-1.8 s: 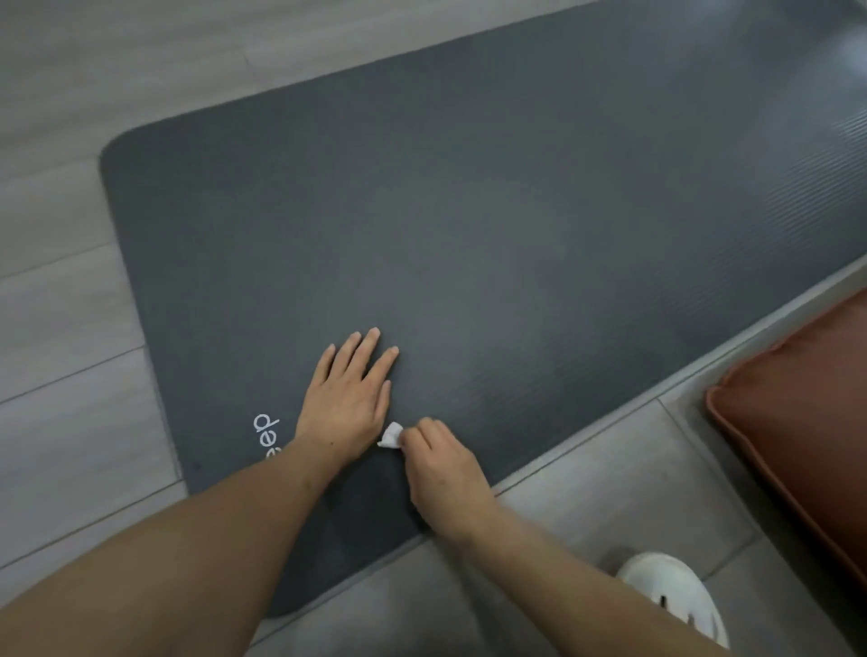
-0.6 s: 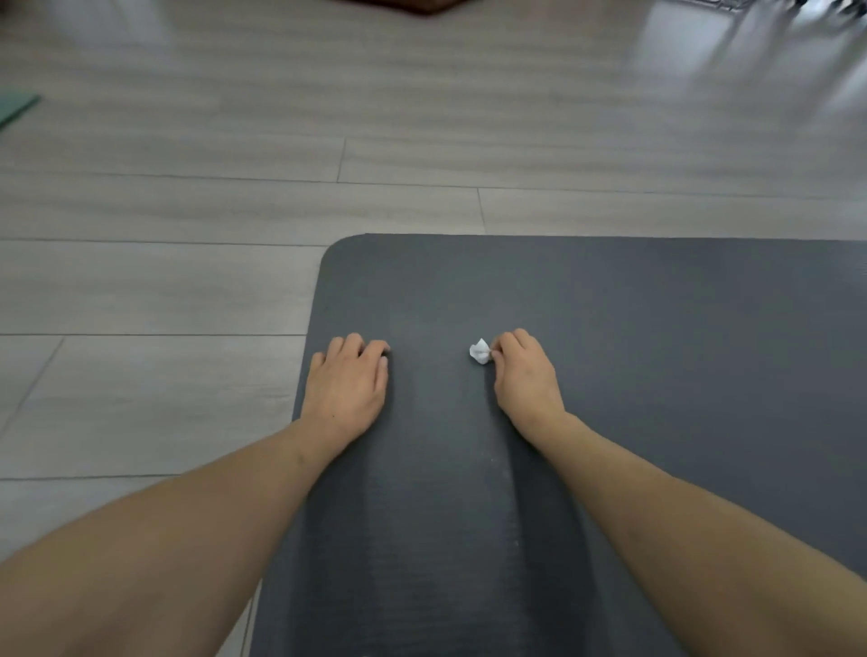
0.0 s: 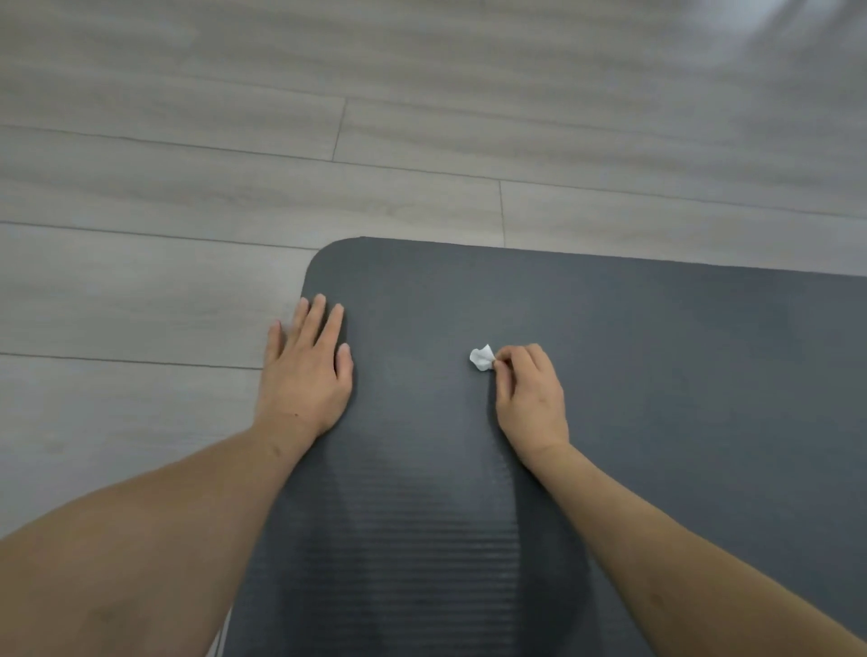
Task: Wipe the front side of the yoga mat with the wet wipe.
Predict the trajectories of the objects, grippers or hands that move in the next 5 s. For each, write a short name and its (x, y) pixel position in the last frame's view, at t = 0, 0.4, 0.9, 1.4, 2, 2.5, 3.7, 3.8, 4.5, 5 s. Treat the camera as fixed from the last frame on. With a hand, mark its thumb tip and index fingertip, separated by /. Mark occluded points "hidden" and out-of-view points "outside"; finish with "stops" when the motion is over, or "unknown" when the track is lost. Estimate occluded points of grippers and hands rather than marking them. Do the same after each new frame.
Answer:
crumpled white wet wipe: (484, 358) (448, 275) (333, 306) (349, 356) (325, 259) (377, 233) (446, 372) (453, 284) (479, 270) (463, 322)
left hand: (340, 343)/(330, 303) (336, 339)/(325, 304) (332, 349)/(321, 311) (312, 378)/(315, 347) (310, 390)/(304, 350) (331, 388)/(331, 353) (340, 391)/(342, 355) stops
right hand: (504, 365)/(500, 370) (467, 279)/(464, 287) (353, 312)/(351, 315) (369, 357)/(366, 359) (345, 262)/(342, 260) (392, 231)/(395, 239) (468, 358)/(461, 361) (469, 278)/(471, 286) (498, 271)/(499, 283) (481, 322)/(480, 329)

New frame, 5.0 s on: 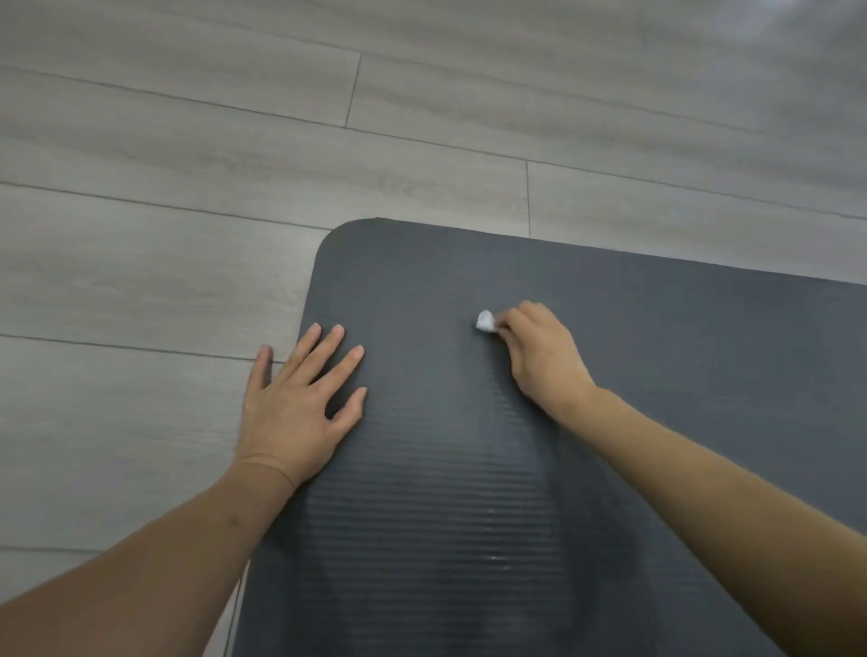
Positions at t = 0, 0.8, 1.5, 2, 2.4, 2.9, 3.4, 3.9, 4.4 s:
crumpled white wet wipe: (486, 322) (423, 311) (355, 403) (322, 442) (296, 339) (355, 374) (410, 411) (490, 393) (517, 413)
left hand: (355, 389)/(353, 347) (327, 376)/(328, 340) (282, 458)/(278, 403) (281, 465)/(275, 413) (283, 464)/(274, 412) (284, 465)/(277, 414) (299, 487)/(318, 452) (371, 543)/(369, 491) (374, 538)/(370, 488)
right hand: (507, 323)/(505, 330) (448, 304)/(447, 312) (381, 401)/(375, 405) (349, 433)/(341, 437) (328, 339)/(321, 346) (376, 373)/(376, 378) (432, 417)/(430, 423) (520, 391)/(518, 398) (542, 417)/(543, 423)

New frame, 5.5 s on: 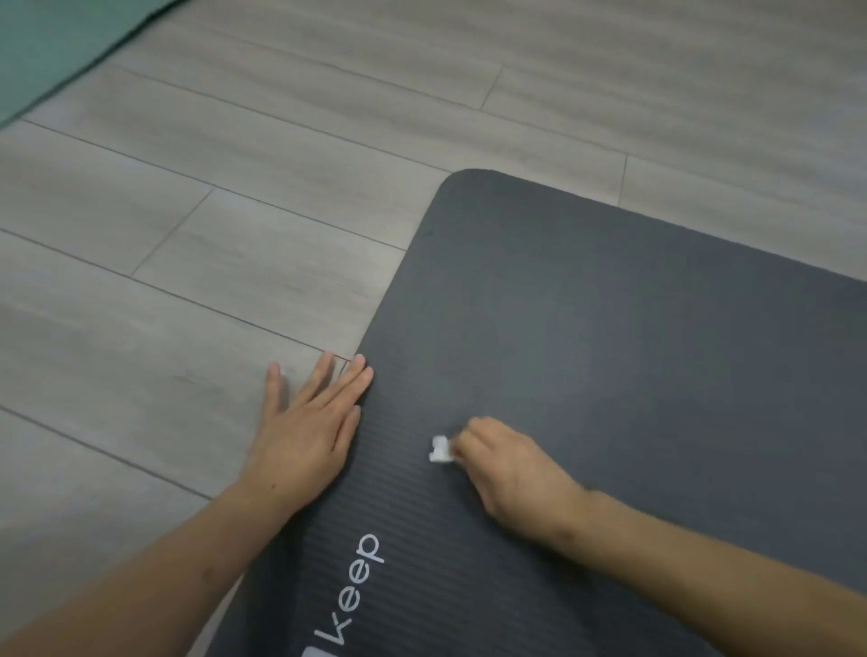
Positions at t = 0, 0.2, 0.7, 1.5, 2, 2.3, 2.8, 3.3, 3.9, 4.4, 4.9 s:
crumpled white wet wipe: (442, 450) (466, 324) (459, 281) (374, 369) (359, 371) (384, 312) (498, 393) (582, 429) (503, 629) (447, 613) (402, 618)
left hand: (353, 404)/(365, 364) (346, 403)/(356, 366) (333, 406)/(339, 371) (330, 406)/(337, 373) (329, 406)/(337, 375) (330, 406)/(337, 376) (380, 436)/(393, 395) (421, 492)/(426, 427) (408, 501)/(414, 440) (336, 523)/(344, 463) (321, 527)/(333, 467)
right hand: (467, 459)/(465, 461) (491, 330)/(486, 329) (481, 285)/(479, 286) (402, 364)/(401, 364) (386, 369)/(385, 367) (415, 330)/(408, 325) (529, 413)/(524, 412) (613, 452)/(608, 454) (539, 642)/(531, 639) (487, 626)/(478, 622) (441, 625)/(436, 615)

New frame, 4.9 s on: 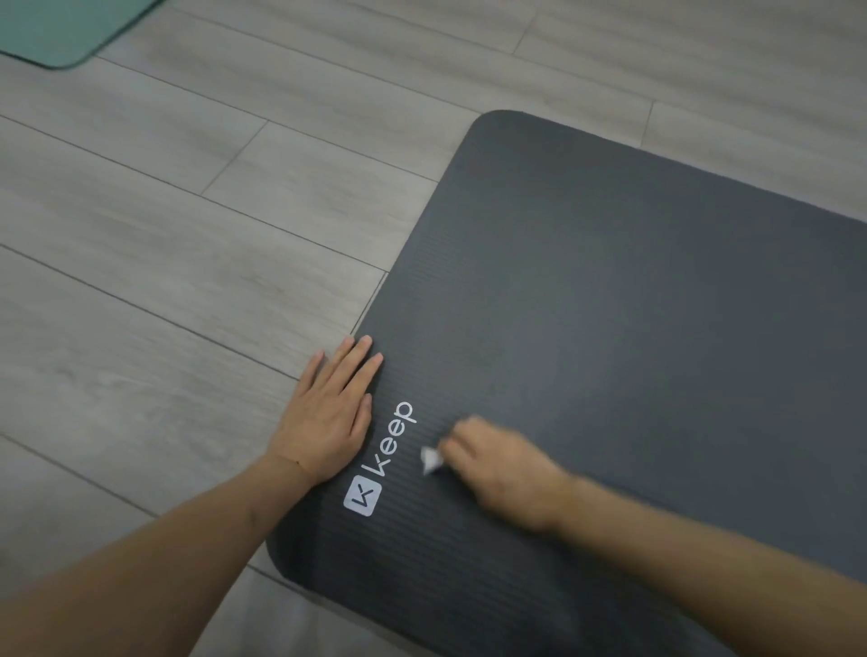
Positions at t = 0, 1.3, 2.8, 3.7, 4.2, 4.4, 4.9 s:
crumpled white wet wipe: (431, 459) (416, 267) (474, 459) (535, 434) (460, 618) (537, 414) (490, 427)
left hand: (366, 394)/(375, 354) (319, 415)/(316, 368) (421, 433)/(439, 395) (390, 473)/(407, 428) (378, 499)/(384, 443) (376, 509)/(380, 450) (335, 517)/(335, 459)
right hand: (462, 463)/(457, 461) (443, 277)/(437, 271) (498, 474)/(496, 471) (555, 442)/(556, 444) (486, 629)/(485, 635) (558, 429)/(560, 434) (506, 442)/(509, 432)

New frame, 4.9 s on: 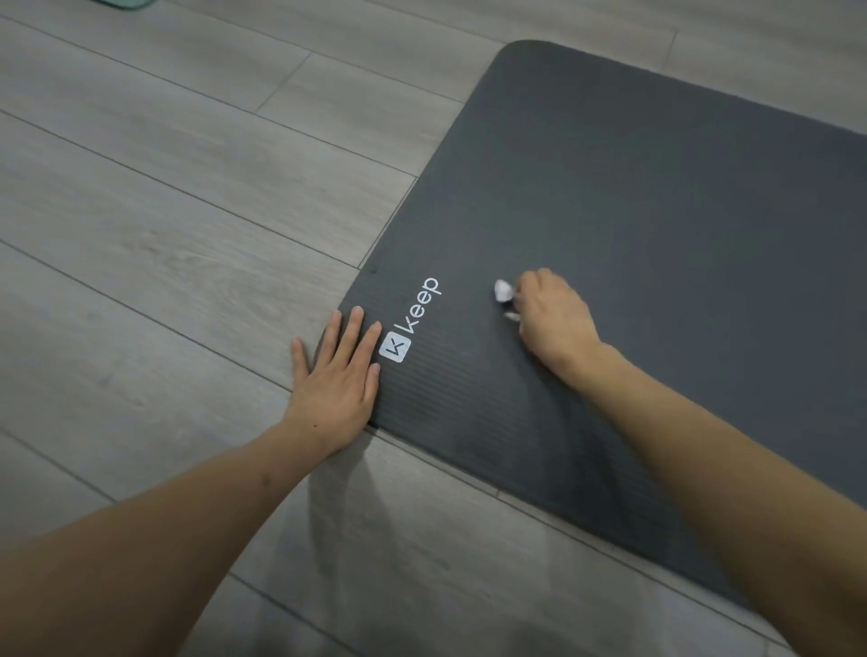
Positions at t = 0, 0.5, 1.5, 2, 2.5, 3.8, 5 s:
crumpled white wet wipe: (505, 294) (492, 266) (404, 298) (411, 293) (398, 279) (328, 382) outside
left hand: (371, 360)/(371, 318) (370, 359)/(371, 320) (328, 366)/(332, 326) (314, 364)/(319, 326) (315, 368)/(316, 328) (288, 375)/(296, 338) (800, 150)/(778, 175)
right hand: (519, 305)/(522, 300) (502, 286)/(512, 273) (434, 306)/(430, 297) (433, 305)/(430, 292) (423, 291)/(421, 277) (366, 390)/(353, 383) outside

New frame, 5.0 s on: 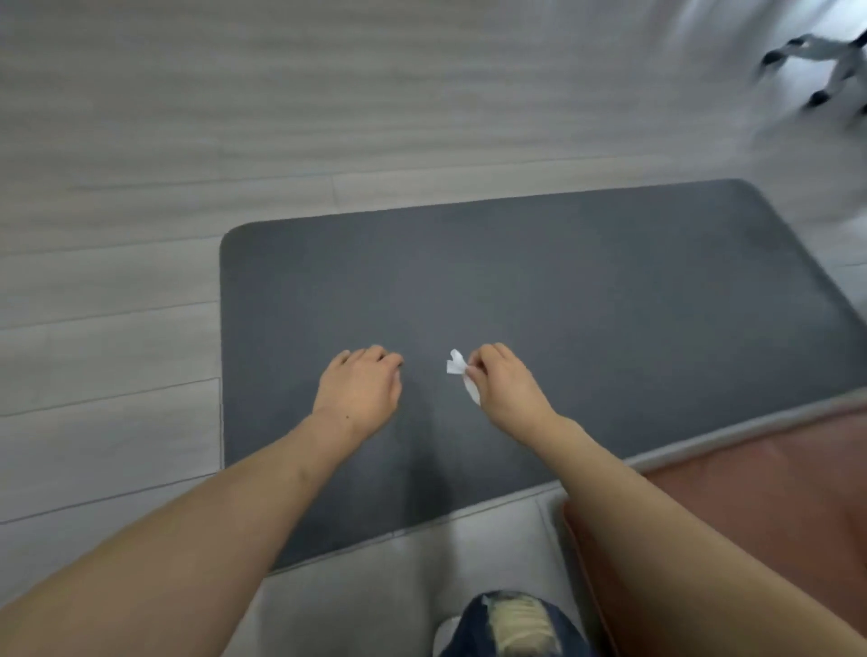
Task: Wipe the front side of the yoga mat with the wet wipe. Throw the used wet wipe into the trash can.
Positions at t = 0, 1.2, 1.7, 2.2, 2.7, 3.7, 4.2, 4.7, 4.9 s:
crumpled white wet wipe: (461, 368) hidden hidden hidden outside outside outside hidden hidden

